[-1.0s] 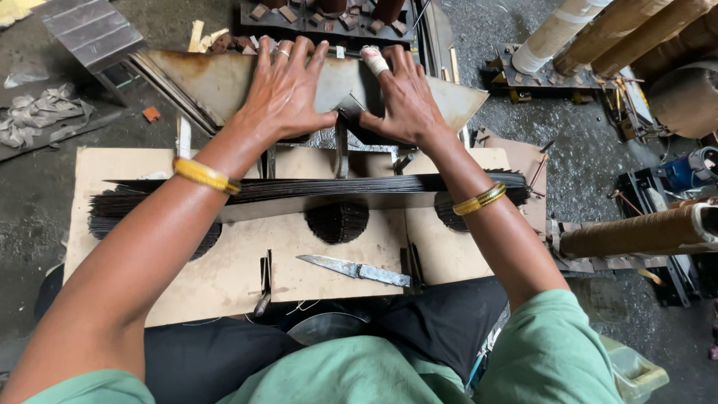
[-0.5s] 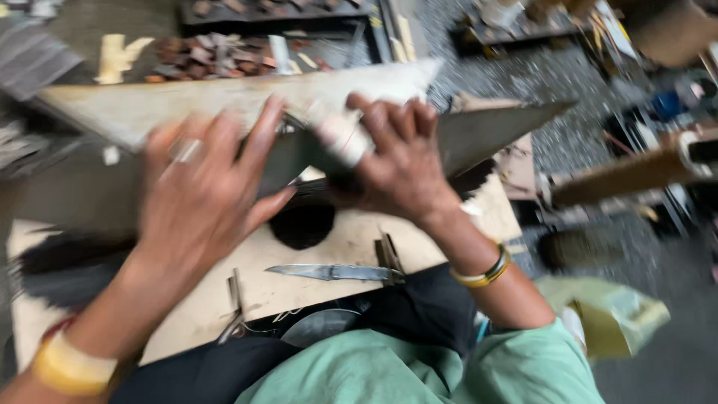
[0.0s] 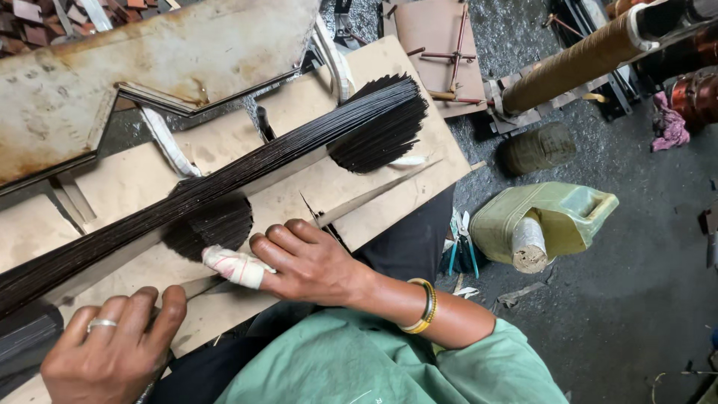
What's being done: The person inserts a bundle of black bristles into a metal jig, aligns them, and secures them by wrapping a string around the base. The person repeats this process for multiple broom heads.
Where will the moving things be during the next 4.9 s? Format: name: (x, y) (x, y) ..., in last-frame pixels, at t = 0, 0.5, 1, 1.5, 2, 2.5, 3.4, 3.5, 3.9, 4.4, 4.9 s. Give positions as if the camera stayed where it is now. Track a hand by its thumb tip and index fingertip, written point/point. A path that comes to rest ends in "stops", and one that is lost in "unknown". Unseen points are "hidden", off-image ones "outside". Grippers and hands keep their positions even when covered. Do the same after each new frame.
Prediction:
notched grey metal sheet: (213, 282) (250, 221) (234, 184) (234, 188) (215, 194) (193, 223) hidden hidden hidden hidden hidden
stack of thin dark metal sheets: (202, 193) (202, 193) (202, 193) (202, 193) (202, 193) (196, 209) (198, 206) (199, 206) (202, 214) (205, 232) (201, 204)
left hand: (157, 307)/(162, 291) (166, 290)/(165, 267) (191, 232)/(168, 209) (211, 220)/(188, 203) (188, 215)/(181, 194) (156, 207)/(149, 222) (169, 234)/(104, 159) (170, 239)/(108, 164) (140, 263)/(94, 181) (123, 282)/(95, 203) (176, 172)/(90, 69)
right hand: (263, 265)/(220, 254) (431, 113)/(409, 102) (442, 74)/(418, 65) (435, 75)/(421, 67) (438, 79)/(422, 64) (444, 87)/(424, 76) (371, 141)/(338, 68) (362, 144)/(319, 105) (342, 183)/(274, 156) (319, 173)/(266, 176) (254, 104)/(221, 46)

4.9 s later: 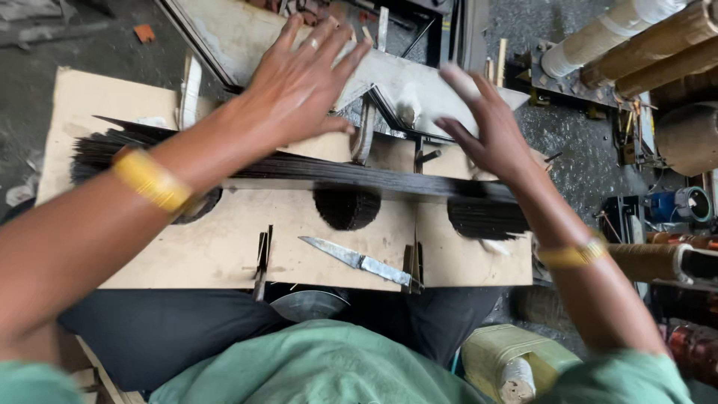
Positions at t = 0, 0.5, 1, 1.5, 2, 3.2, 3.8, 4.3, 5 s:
notched grey metal sheet: (376, 67) (366, 62) (365, 175) (291, 235) (322, 178) (329, 171) hidden hidden hidden
stack of thin dark metal sheets: (348, 176) (348, 176) (348, 176) (348, 176) (348, 176) (348, 176) (351, 158) (344, 166) (324, 180)
left hand: (348, 136)/(359, 40) (349, 102)/(333, 52) (360, 178)/(379, 160) (48, 219)/(51, 224) (40, 157)/(5, 153) (281, 174)/(269, 123) (321, 157)/(313, 161) (252, 182)/(280, 114) (284, 182)/(320, 118)
right hand: (436, 125)/(441, 76) (382, 97)/(401, 51) (446, 184)/(448, 108) (437, 245)/(425, 215) (399, 207)/(403, 176) (394, 165)/(391, 146) (414, 172)/(399, 159) (422, 185)/(432, 132) (418, 166)/(416, 142)

